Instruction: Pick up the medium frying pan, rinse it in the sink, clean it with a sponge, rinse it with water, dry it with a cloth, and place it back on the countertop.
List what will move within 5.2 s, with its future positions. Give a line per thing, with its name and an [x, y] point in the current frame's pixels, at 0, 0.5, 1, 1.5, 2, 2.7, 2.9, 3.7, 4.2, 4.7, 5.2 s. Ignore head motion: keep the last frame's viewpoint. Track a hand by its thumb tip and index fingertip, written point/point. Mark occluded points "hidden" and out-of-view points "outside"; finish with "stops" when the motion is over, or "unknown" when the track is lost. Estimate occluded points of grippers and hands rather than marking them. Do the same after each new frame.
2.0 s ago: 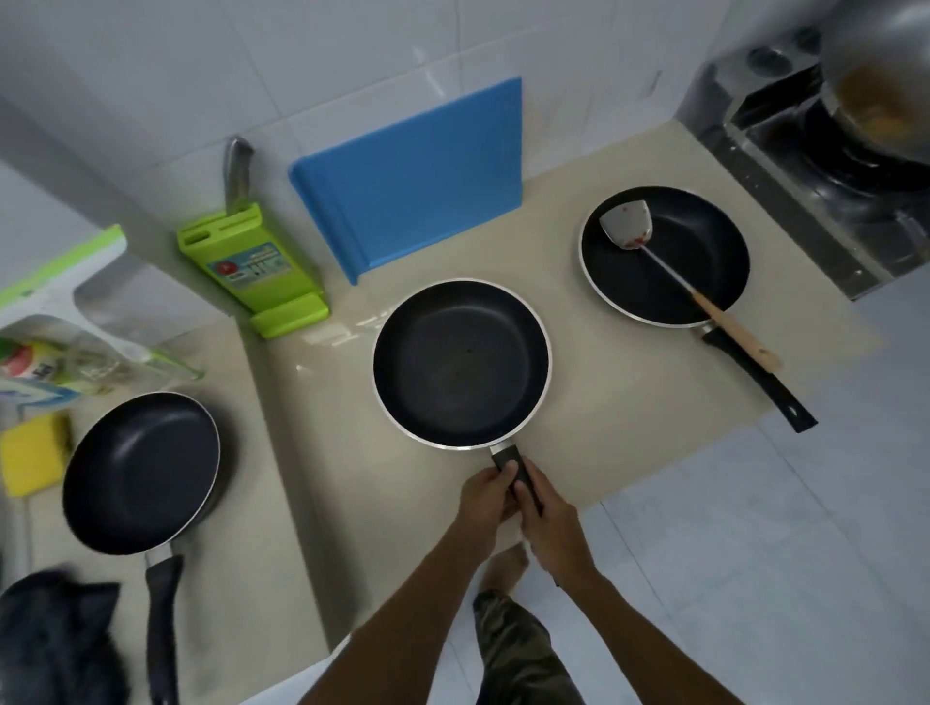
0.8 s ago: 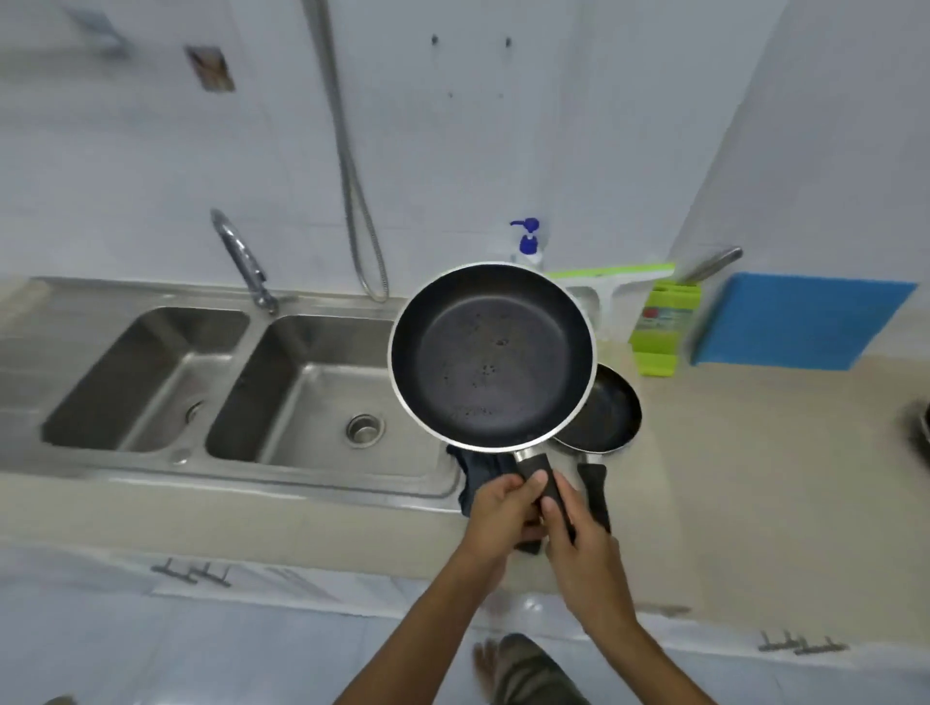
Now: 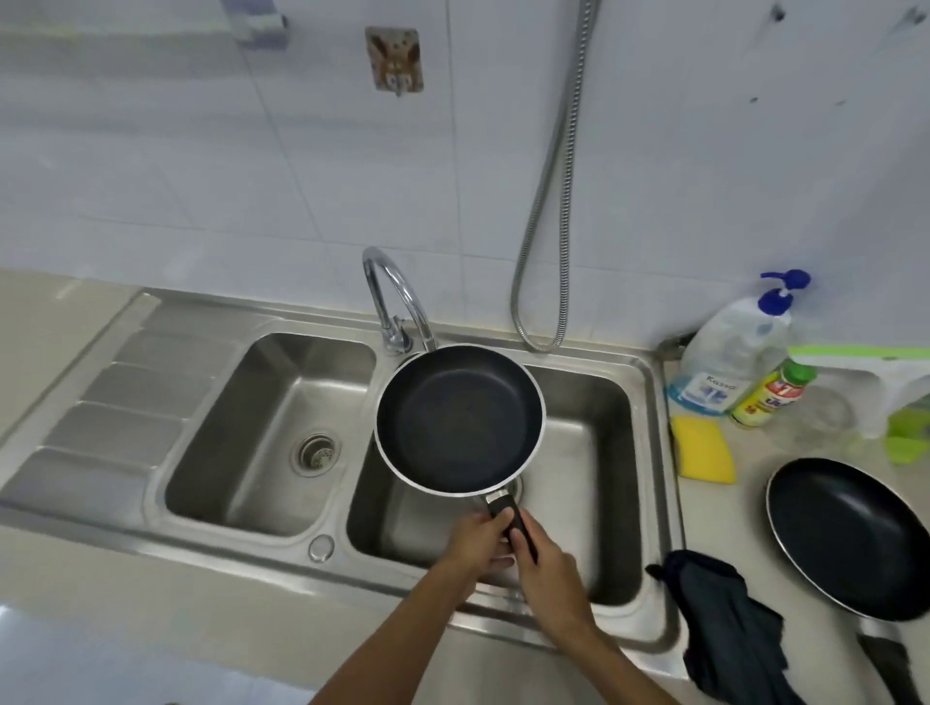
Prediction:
medium black frying pan with silver rim: [461, 420] [446, 414] [448, 416] [450, 416] [450, 416] [448, 420] [448, 420] [476, 433] [470, 442] [473, 453] [483, 435]
yellow sponge: [703, 449] [703, 449] [703, 449] [703, 449] [703, 449] [703, 449] [703, 449] [703, 449] [703, 449] [647, 430] [428, 449]
left hand: [512, 516]/[520, 523] [484, 515]/[479, 535] [403, 342]/[407, 322] [380, 376]/[391, 351] [381, 381]/[392, 353] [387, 329]/[382, 325] [395, 319]/[385, 323] [516, 533]/[518, 574] [511, 548]/[511, 578] [489, 566]/[478, 588] [467, 560]/[449, 576]
right hand: [516, 534]/[507, 506] [492, 530]/[493, 498] [493, 534]/[502, 502] [494, 535]/[504, 505] [495, 533]/[505, 503] [496, 537]/[507, 509] [495, 537]/[506, 511] [513, 574]/[513, 541] [606, 525]/[606, 507] [647, 459]/[657, 435] [447, 471]/[428, 458]

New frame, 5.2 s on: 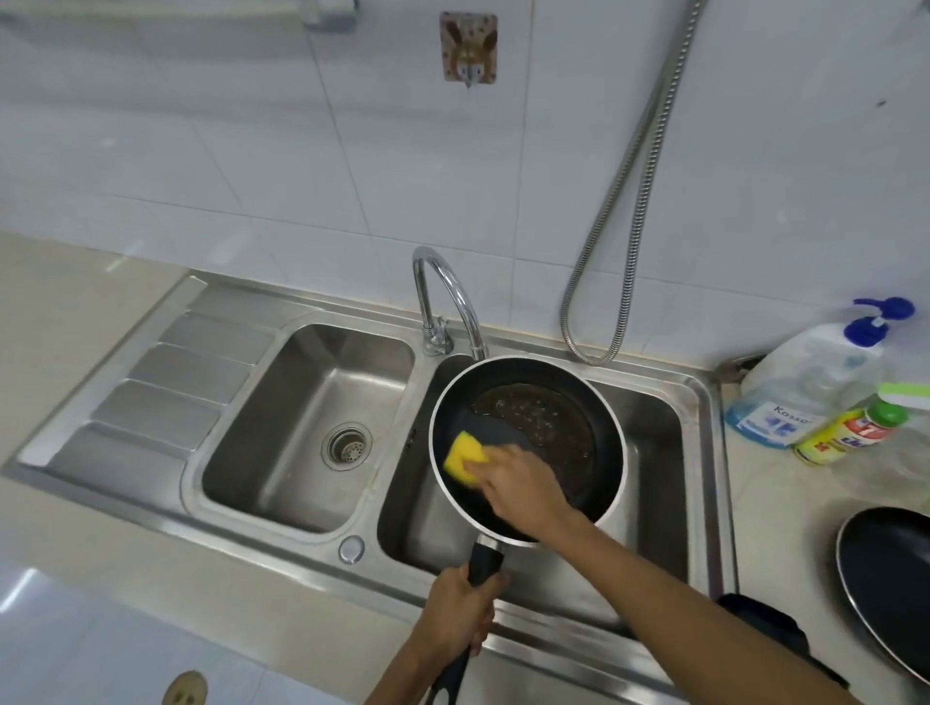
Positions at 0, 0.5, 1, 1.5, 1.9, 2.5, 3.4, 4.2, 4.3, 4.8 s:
medium black frying pan with silver rim: [527, 451] [519, 446] [506, 452] [504, 458] [522, 465] [517, 446] [509, 463] [503, 470] [508, 472] [537, 482]
yellow sponge: [466, 458] [505, 484] [539, 466] [528, 424] [457, 446] [571, 451] hidden [628, 468] [640, 462] [747, 474]
left hand: [504, 582]/[485, 598] [483, 568]/[471, 580] [478, 569]/[460, 577] [478, 575]/[459, 590] [488, 585]/[471, 595] [488, 559]/[472, 569] [494, 570]/[474, 586] [488, 576]/[472, 593] [493, 578]/[478, 594] [529, 580]/[518, 600]
right hand: [487, 484]/[466, 468] [523, 507]/[508, 474] [557, 490]/[543, 455] [540, 448]/[532, 417] [463, 475]/[456, 448] [573, 476]/[577, 455] [544, 459]/[549, 482] [622, 458]/[629, 469] [630, 458]/[635, 469] [736, 486]/[770, 479]

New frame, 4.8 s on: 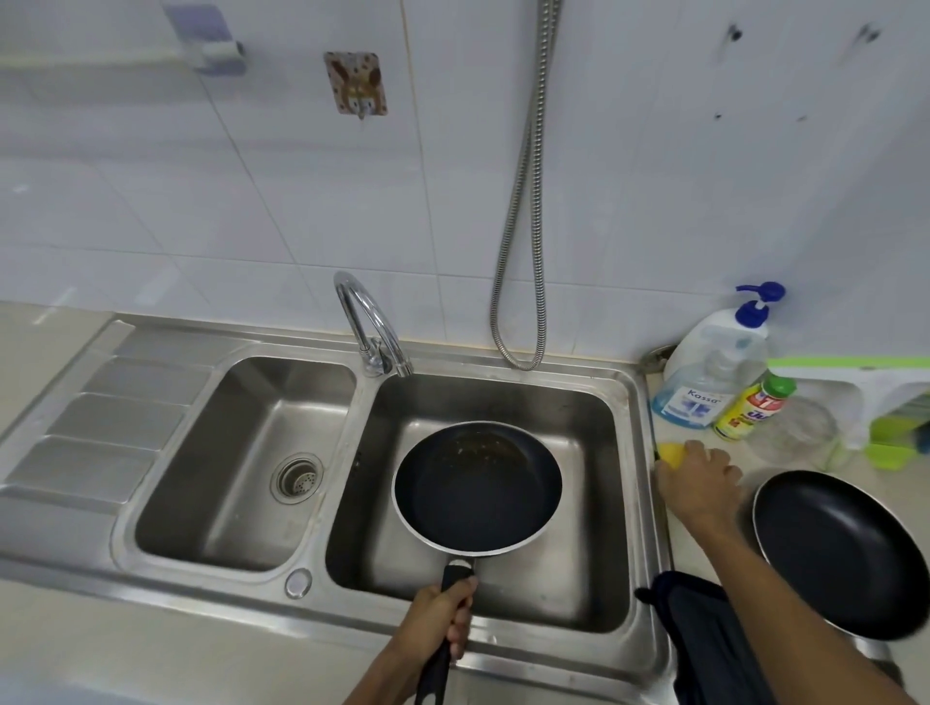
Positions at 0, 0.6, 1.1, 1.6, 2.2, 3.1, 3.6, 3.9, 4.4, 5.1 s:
medium black frying pan with silver rim: [477, 488] [488, 465] [473, 467] [444, 473] [464, 471] [445, 440] [469, 443] [479, 446] stops
yellow sponge: [671, 456] [689, 477] stops
chrome faucet lever: [373, 352] [373, 352] [373, 352] [373, 352] [373, 352] [376, 367] [377, 375] stops
left hand: [475, 587]/[464, 608] [500, 548]/[492, 566] [508, 537]/[505, 569] [510, 564]/[525, 597] [381, 419]/[371, 426] [361, 402]/[376, 376] [367, 425]/[376, 410] [366, 424]/[376, 411] [374, 424]/[375, 406] [367, 401]/[365, 390]
right hand: [662, 469]/[692, 458] [497, 513]/[504, 542] [510, 550]/[500, 563] [507, 559]/[497, 576] [503, 609]/[520, 575] [493, 569]/[507, 539] [515, 580]/[528, 548] [523, 586]/[535, 551] [526, 588]/[536, 552] [525, 584]/[542, 544]

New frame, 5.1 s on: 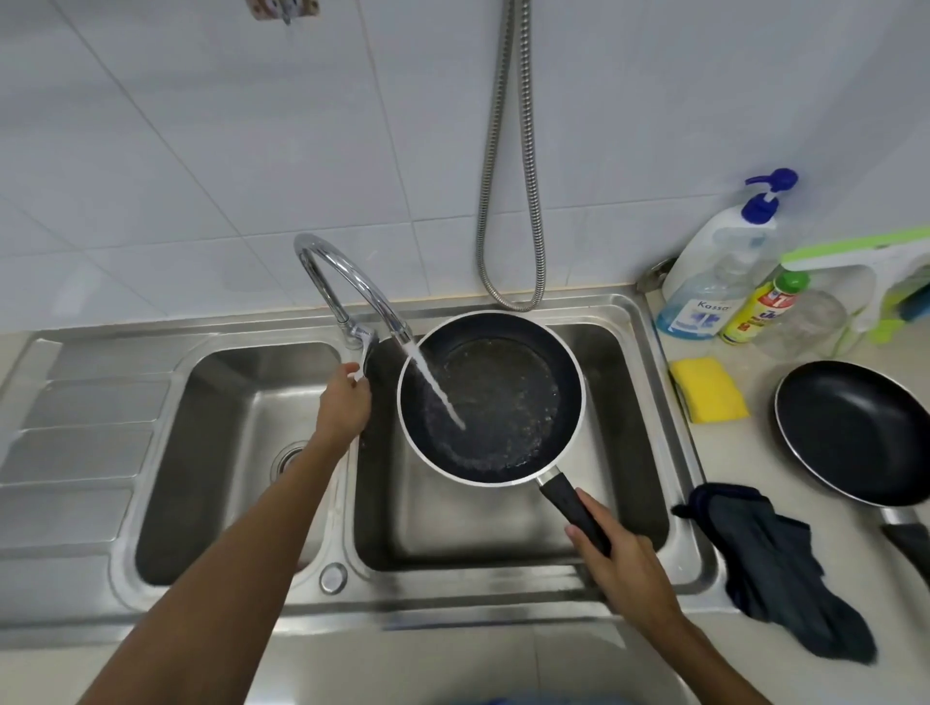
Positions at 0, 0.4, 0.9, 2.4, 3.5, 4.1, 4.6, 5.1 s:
medium black frying pan with silver rim: [491, 398] [492, 406] [490, 411] [476, 443] [487, 466] [460, 430] [501, 442] [483, 440]
dark blue cloth: [770, 567] [770, 567] [770, 567] [770, 567] [437, 446] [411, 441] [486, 465] [507, 379]
chrome faucet lever: [363, 350] [364, 351] [342, 322] [355, 323] stops
left hand: [361, 377]/[355, 366] [360, 377]/[352, 364] [356, 327]/[341, 311] [557, 526]/[564, 552] [457, 614]/[438, 635] [431, 577]/[416, 602] [459, 571]/[441, 589] [461, 577]/[440, 590]
right hand: [571, 530]/[579, 488] [586, 532]/[594, 487] [618, 513]/[627, 483] [578, 560]/[568, 565] [440, 465]/[420, 433] [407, 467]/[393, 435] [486, 482]/[487, 449] [534, 403]/[515, 361]

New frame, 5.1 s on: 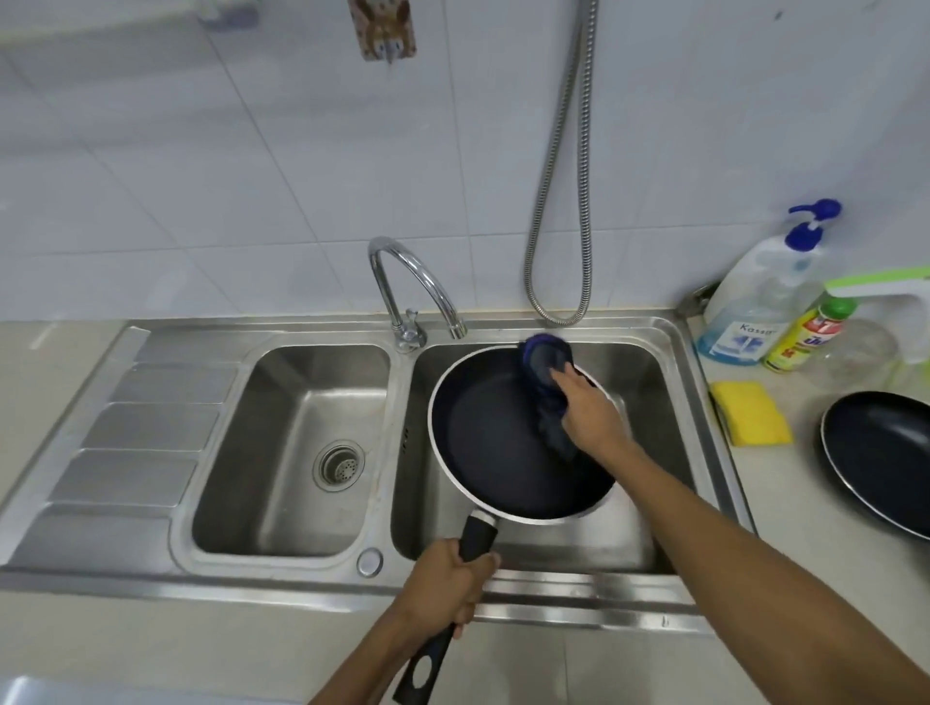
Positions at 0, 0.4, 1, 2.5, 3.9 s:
medium black frying pan with silver rim: [525, 433] [529, 433] [533, 443] [526, 444] [574, 449]
dark blue cloth: [548, 385] [468, 401] [551, 392] [554, 388] [796, 541]
left hand: [497, 562]/[477, 571] [490, 565]/[467, 575] [505, 573]/[480, 587] [538, 615]/[526, 597] [562, 584]/[539, 598]
right hand: [573, 410]/[556, 370] [459, 421]/[457, 399] [578, 400]/[559, 379] [568, 356]/[561, 359] [804, 534]/[806, 512]

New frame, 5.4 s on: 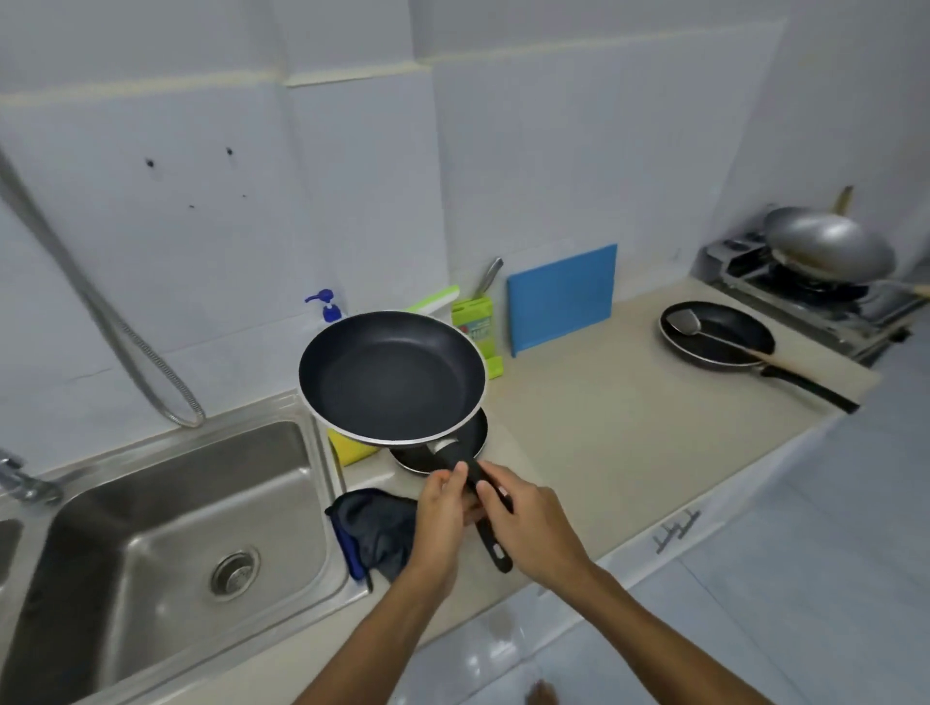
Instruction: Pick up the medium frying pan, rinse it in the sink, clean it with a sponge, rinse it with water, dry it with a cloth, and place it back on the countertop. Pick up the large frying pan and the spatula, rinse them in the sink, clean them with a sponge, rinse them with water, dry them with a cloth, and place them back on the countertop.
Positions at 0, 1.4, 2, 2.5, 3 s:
medium black frying pan with silver rim: [392, 378] [612, 380] [602, 387] stops
left hand: [465, 468]/[476, 477] [676, 436]/[678, 444] [664, 445]/[666, 452] [680, 429]/[641, 429] [764, 381]/[729, 377]
right hand: [480, 484]/[476, 458] [701, 441]/[688, 441] [678, 451]/[674, 445] [689, 440]/[684, 428] [784, 362]/[784, 355]

